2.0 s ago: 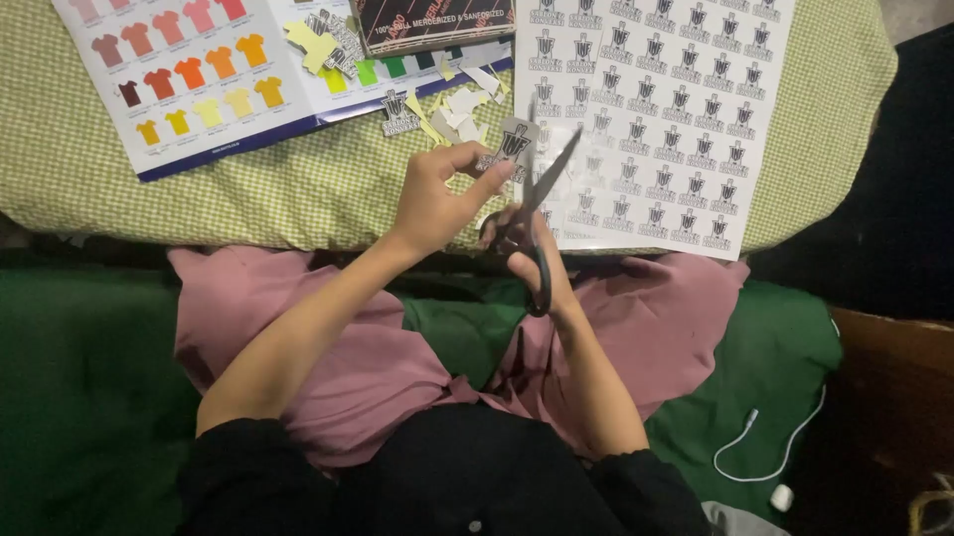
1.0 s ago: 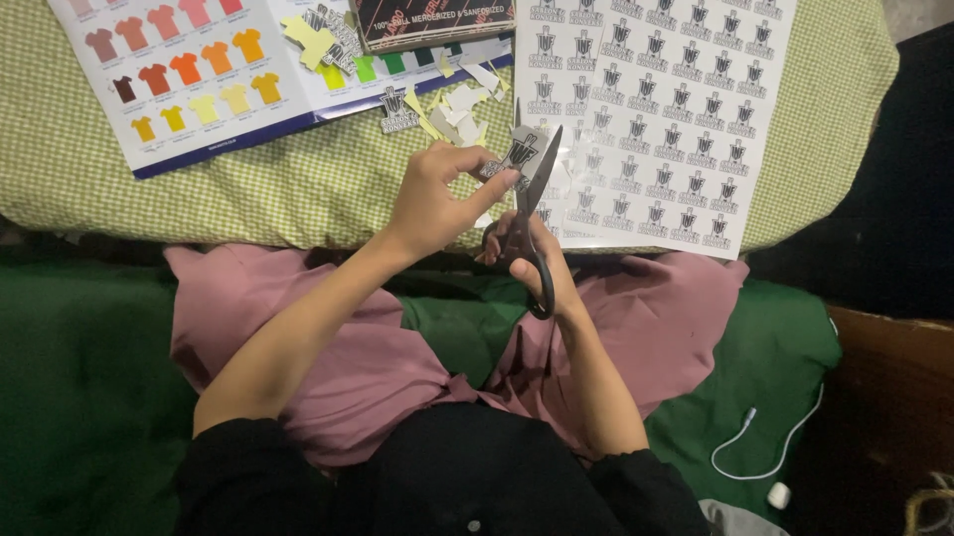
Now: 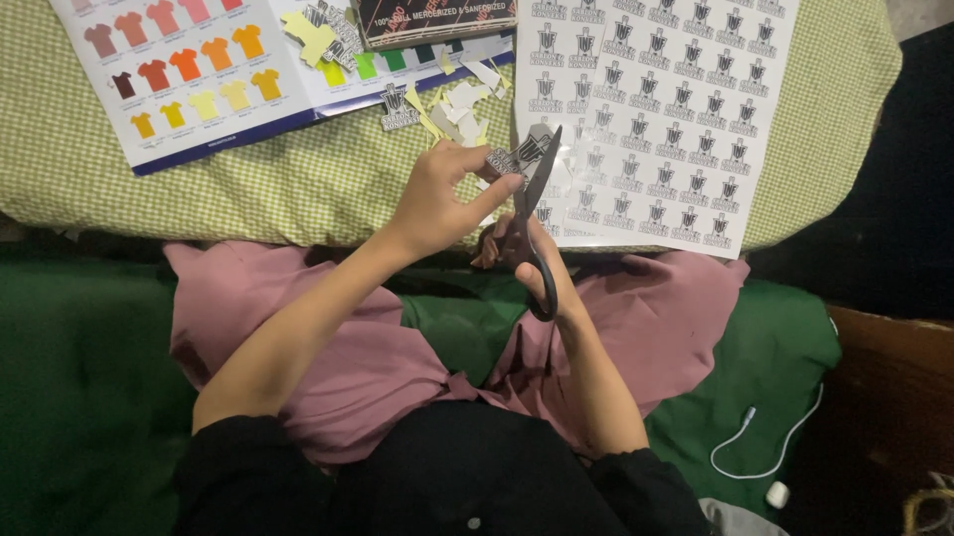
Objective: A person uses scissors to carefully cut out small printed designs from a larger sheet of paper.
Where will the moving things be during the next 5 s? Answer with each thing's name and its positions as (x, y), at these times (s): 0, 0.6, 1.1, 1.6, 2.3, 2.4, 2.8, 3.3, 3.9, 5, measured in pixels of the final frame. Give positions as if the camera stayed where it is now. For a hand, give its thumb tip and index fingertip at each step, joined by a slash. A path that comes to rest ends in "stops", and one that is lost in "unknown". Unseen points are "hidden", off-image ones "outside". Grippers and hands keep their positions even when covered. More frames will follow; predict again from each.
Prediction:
small printed logo cutout: (522, 153) (523, 155) (529, 157) (533, 158) (514, 162) (514, 164) (512, 175) (511, 175) (514, 181) (516, 170)
left hand: (511, 181)/(495, 193) (515, 185)/(494, 197) (521, 178)/(503, 196) (522, 177)/(508, 193) (527, 190)/(502, 202) (531, 193)/(509, 208) (523, 190)/(506, 215) (522, 189)/(512, 212) (522, 197)/(517, 220) (529, 188)/(505, 232)
right hand: (521, 273)/(490, 236) (521, 273)/(493, 238) (526, 274)/(496, 242) (522, 275)/(493, 244) (547, 269)/(498, 234) (543, 273)/(493, 235) (535, 275)/(489, 208) (532, 272)/(500, 198) (543, 276)/(511, 200) (552, 275)/(495, 234)

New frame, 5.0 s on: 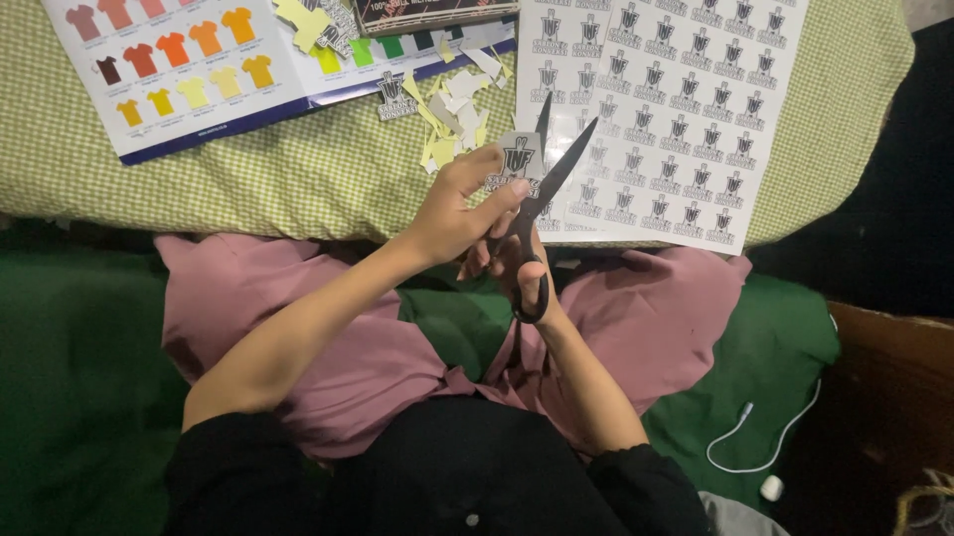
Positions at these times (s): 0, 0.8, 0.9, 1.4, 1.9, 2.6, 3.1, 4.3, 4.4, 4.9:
small printed logo cutout: (516, 164) (525, 148) (526, 148) (528, 153) (526, 153) (532, 161) (537, 165) (532, 153) (533, 156) (525, 150)
left hand: (529, 183)/(504, 227) (519, 170)/(496, 196) (518, 169)/(495, 196) (522, 174)/(492, 199) (521, 178)/(490, 197) (522, 171)/(499, 197) (521, 170)/(500, 193) (522, 174)/(501, 193) (525, 179)/(497, 196) (521, 171)/(493, 186)
right hand: (551, 272)/(493, 228) (535, 272)/(489, 232) (536, 273)/(490, 234) (542, 279)/(490, 233) (540, 273)/(494, 231) (536, 281)/(489, 241) (544, 291)/(485, 243) (546, 279)/(494, 229) stops

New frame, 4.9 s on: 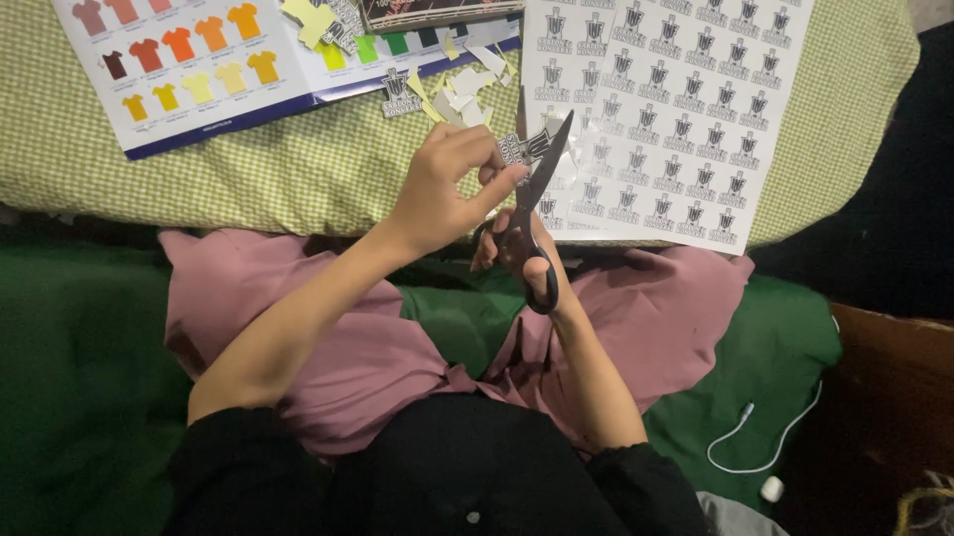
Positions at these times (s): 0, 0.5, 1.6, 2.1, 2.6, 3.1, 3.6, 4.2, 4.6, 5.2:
black scissors: (523, 210) (521, 208) (525, 205) (522, 200) (591, 185) (612, 184) (514, 205) stops
small printed logo cutout: (529, 147) (526, 146) (518, 154) (515, 152) (509, 211) (555, 182) (536, 134) (548, 154) stops
left hand: (524, 168)/(497, 183) (520, 170)/(493, 185) (522, 174)/(514, 188) (525, 172)/(520, 191) (503, 223)/(486, 226) (530, 190)/(527, 193) (511, 153)/(510, 159) (520, 162)/(515, 170) (521, 167)/(516, 178) (522, 168)/(518, 179)
right hand: (549, 270)/(494, 227) (539, 268)/(491, 226) (544, 260)/(498, 220) (520, 255)/(492, 229) (520, 212)/(556, 192) (568, 191)/(590, 181) (494, 260)/(488, 198) (502, 260)/(498, 182) (509, 261)/(504, 178) (510, 259)/(507, 177)

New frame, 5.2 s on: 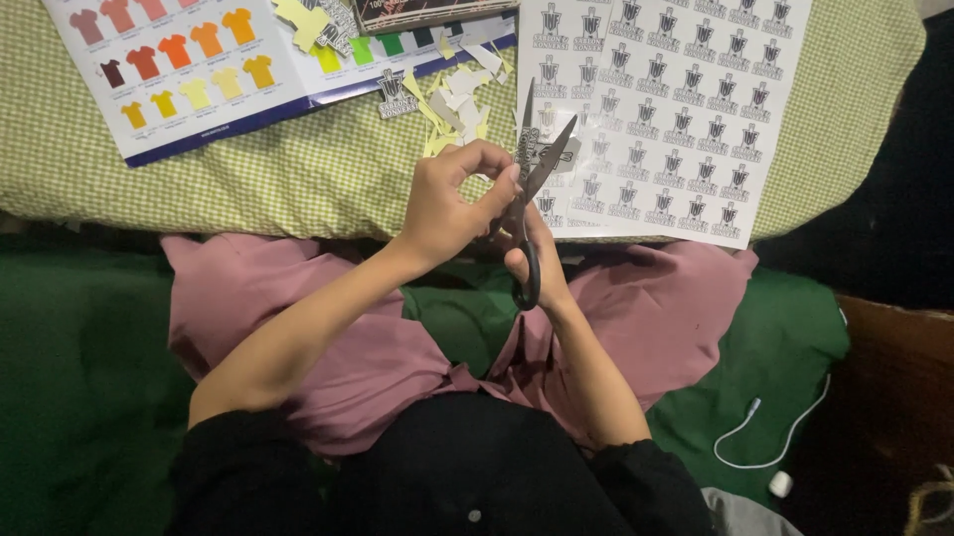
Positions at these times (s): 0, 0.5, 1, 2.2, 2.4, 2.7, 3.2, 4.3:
small printed logo cutout: (546, 153) (542, 154) (539, 152) (526, 155) (525, 156) (524, 157) (521, 159) (514, 171)
right hand: (510, 259)/(506, 176) (511, 256)/(502, 180) (514, 255)/(504, 180) (523, 263)/(477, 206) (520, 269)/(477, 218) (517, 260)/(482, 203) (516, 254)/(501, 183) (527, 261)/(483, 215)

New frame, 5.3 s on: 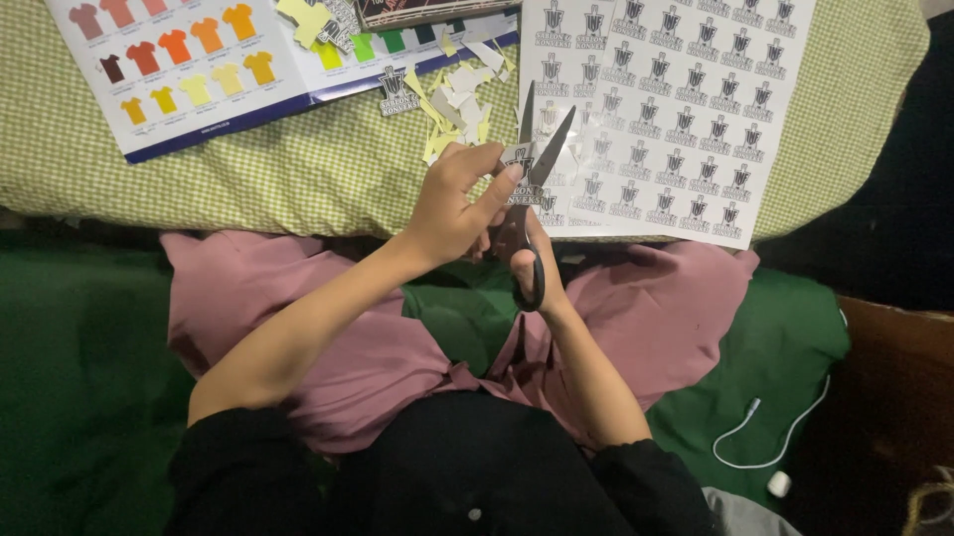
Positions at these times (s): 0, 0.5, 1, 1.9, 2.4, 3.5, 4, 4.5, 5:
black scissors: (520, 207) (518, 207) (525, 205) (536, 194) (568, 194) (507, 210) stops
small printed logo cutout: (519, 174) (513, 178) (535, 183) (543, 184) (526, 200) (500, 179) stops
left hand: (515, 166)/(508, 197) (512, 160)/(504, 181) (520, 173)/(505, 206) (524, 183)/(514, 204) (532, 178)/(528, 194) (505, 149)/(489, 171) (506, 152)/(490, 172) stops
right hand: (518, 261)/(484, 209) (521, 262)/(481, 208) (541, 255)/(482, 215) (527, 249)/(497, 182) (504, 214)/(542, 197) (495, 268)/(475, 229) (497, 268)/(477, 208) (503, 268)/(484, 191) (500, 266)/(482, 198)

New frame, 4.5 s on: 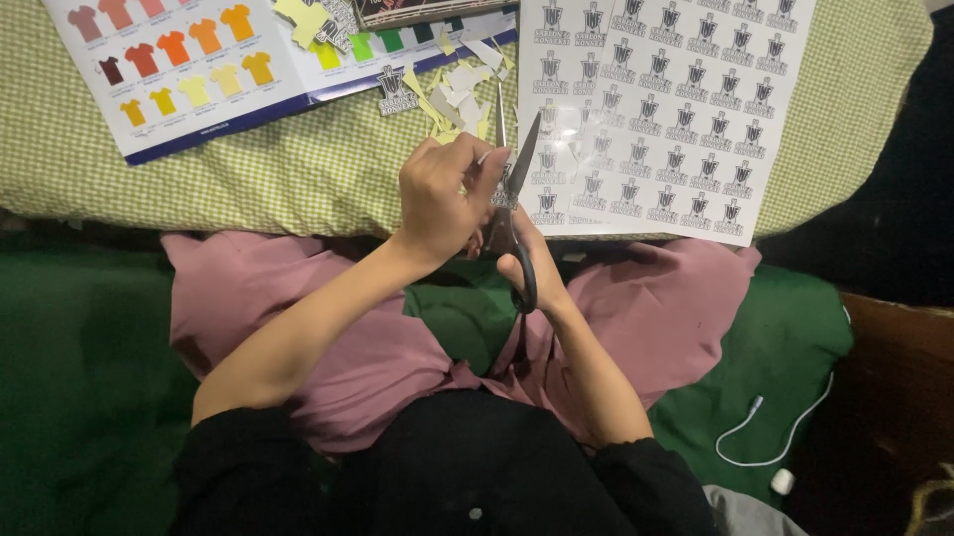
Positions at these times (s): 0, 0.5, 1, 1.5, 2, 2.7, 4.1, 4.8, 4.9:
black scissors: (505, 207) (505, 208) (506, 207) (507, 208) (507, 208) (507, 207) (530, 188) (606, 185) (605, 179)
small printed logo cutout: (498, 179) (499, 179) (500, 180) (501, 181) (504, 183) (507, 182) (523, 145) (540, 181) (536, 171)
left hand: (506, 150)/(489, 172) (505, 153)/(486, 177) (506, 154)/(487, 178) (507, 155)/(488, 179) (506, 156)/(489, 180) (508, 155)/(489, 181) (520, 150)/(515, 149) (538, 194)/(529, 199) (533, 184)/(520, 194)
right hand: (503, 266)/(484, 189) (500, 264)/(481, 197) (504, 260)/(485, 196) (502, 262)/(477, 205) (499, 266)/(470, 205) (500, 260)/(474, 204) (516, 233)/(502, 206) (556, 190)/(587, 179) (562, 193)/(580, 179)

